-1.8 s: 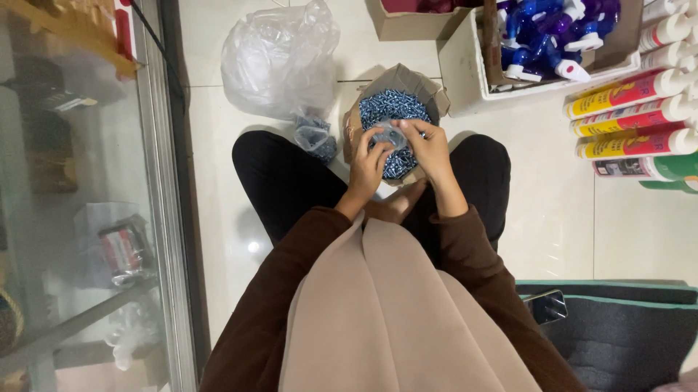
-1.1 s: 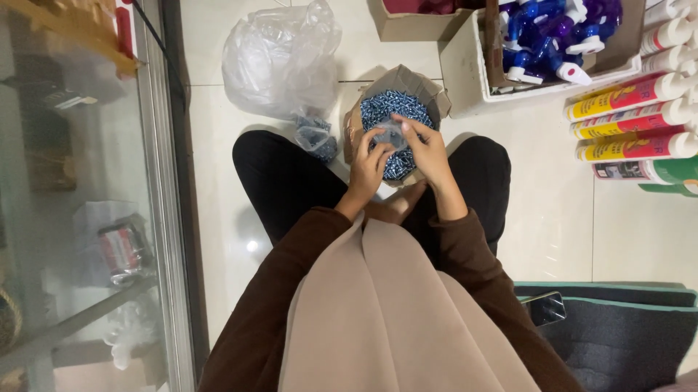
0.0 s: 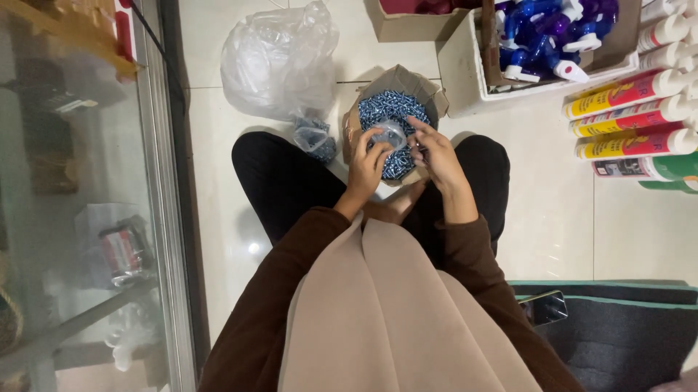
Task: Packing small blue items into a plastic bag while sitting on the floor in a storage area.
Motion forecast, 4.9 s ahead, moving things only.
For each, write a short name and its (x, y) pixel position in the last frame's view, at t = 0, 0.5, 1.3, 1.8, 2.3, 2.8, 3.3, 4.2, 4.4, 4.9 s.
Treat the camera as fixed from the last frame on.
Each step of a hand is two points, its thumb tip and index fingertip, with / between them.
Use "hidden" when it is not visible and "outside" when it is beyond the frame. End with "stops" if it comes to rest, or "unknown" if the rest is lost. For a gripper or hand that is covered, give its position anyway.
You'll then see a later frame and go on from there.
right hand: (418, 133)/(410, 117) (410, 129)/(398, 119) (421, 129)/(412, 119) (424, 131)/(415, 116) (411, 131)/(404, 118) (411, 128)/(400, 117) (398, 134)/(399, 127) (414, 114)/(392, 110) (418, 113)/(396, 109) (408, 157)/(406, 154)

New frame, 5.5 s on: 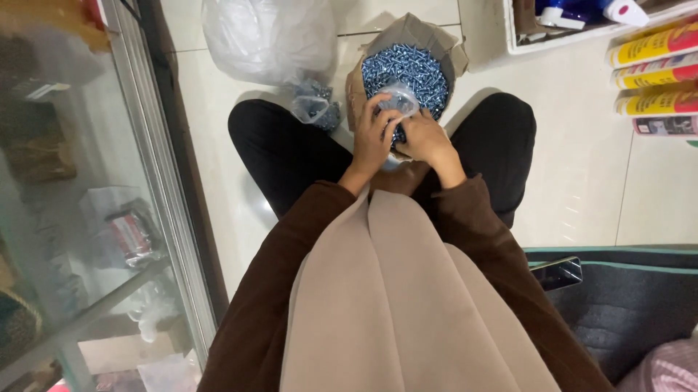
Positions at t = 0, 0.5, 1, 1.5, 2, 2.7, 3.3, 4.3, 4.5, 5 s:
handful of small blue screws: hidden hidden (422, 117) (435, 101) (433, 107) (431, 114) (421, 117) (434, 109) (430, 107) (423, 113)
right hand: (392, 146)/(397, 116) (393, 144)/(401, 128) (418, 114)/(413, 107) (438, 80)/(428, 83) (436, 91)/(419, 86) (431, 98)/(419, 92) (416, 98)/(407, 90) (434, 102)/(422, 87) (437, 96)/(423, 88) (427, 92)/(411, 94)

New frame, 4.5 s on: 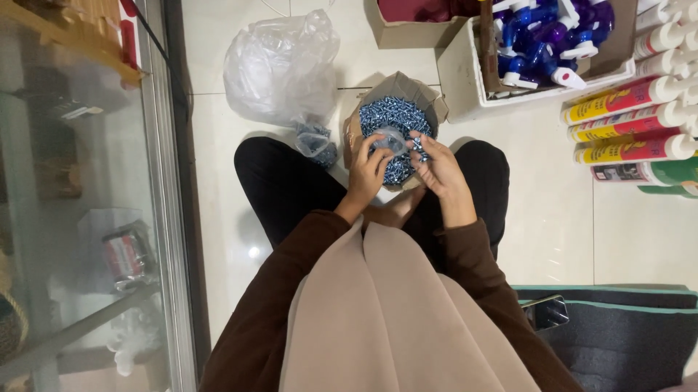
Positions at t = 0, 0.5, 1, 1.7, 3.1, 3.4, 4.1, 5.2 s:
left hand: (390, 152)/(390, 154) (390, 152)/(390, 154) (390, 153)/(390, 154) (390, 153)/(390, 154) (399, 147)/(396, 152) stops
right hand: (424, 138)/(411, 132) (415, 134)/(402, 135) (412, 140)/(404, 135) (420, 141)/(415, 138) (422, 123)/(415, 122) (422, 136)/(418, 126) (422, 134)/(416, 115) (410, 126)/(409, 109)

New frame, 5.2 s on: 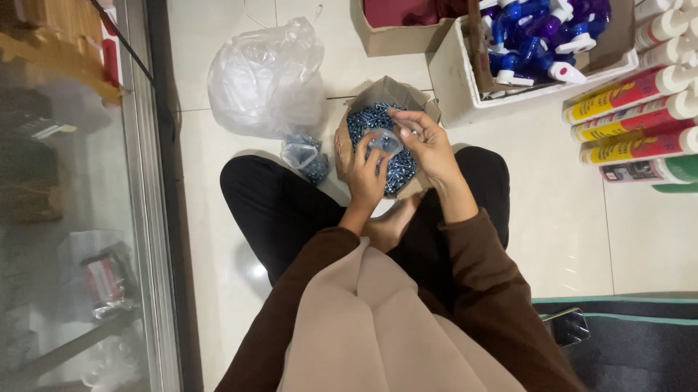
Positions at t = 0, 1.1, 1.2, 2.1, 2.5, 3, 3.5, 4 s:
right hand: (399, 130)/(397, 111) (388, 130)/(375, 115) (392, 127)/(378, 110) (389, 172)/(394, 163) (385, 183)/(388, 176) (386, 187)/(387, 168) (389, 176)/(387, 166) (408, 145)/(399, 146)

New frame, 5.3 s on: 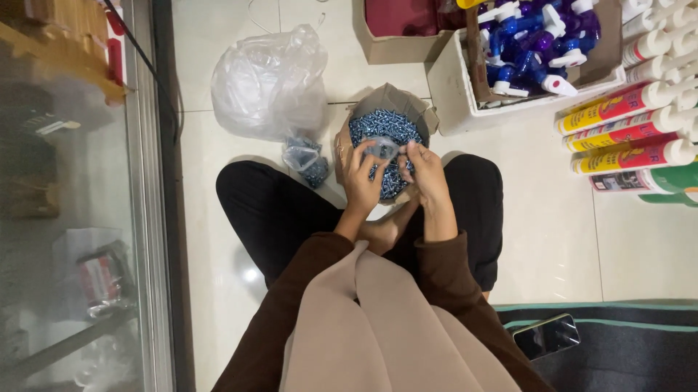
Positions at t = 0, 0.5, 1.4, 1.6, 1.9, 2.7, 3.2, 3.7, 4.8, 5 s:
right hand: (411, 141)/(401, 150) (379, 144)/(395, 154) (388, 144)/(385, 130) (411, 145)/(400, 133) (410, 140)/(397, 138) (412, 135)/(411, 140) (384, 139)/(393, 141) (418, 143)/(412, 135) (402, 135)/(409, 130) (375, 155)/(378, 134)

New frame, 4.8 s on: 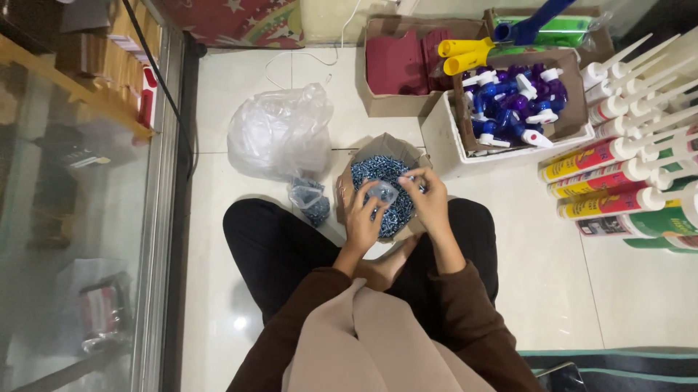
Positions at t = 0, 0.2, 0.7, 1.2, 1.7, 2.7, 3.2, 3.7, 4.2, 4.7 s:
right hand: (399, 179)/(405, 175) (374, 197)/(377, 178) (418, 173)/(403, 183) (378, 183)/(375, 185) (401, 179)/(401, 179) (388, 185)/(389, 176) (390, 185)/(388, 180) (391, 181)/(393, 174) (381, 215)/(388, 197) (374, 223)/(384, 210)

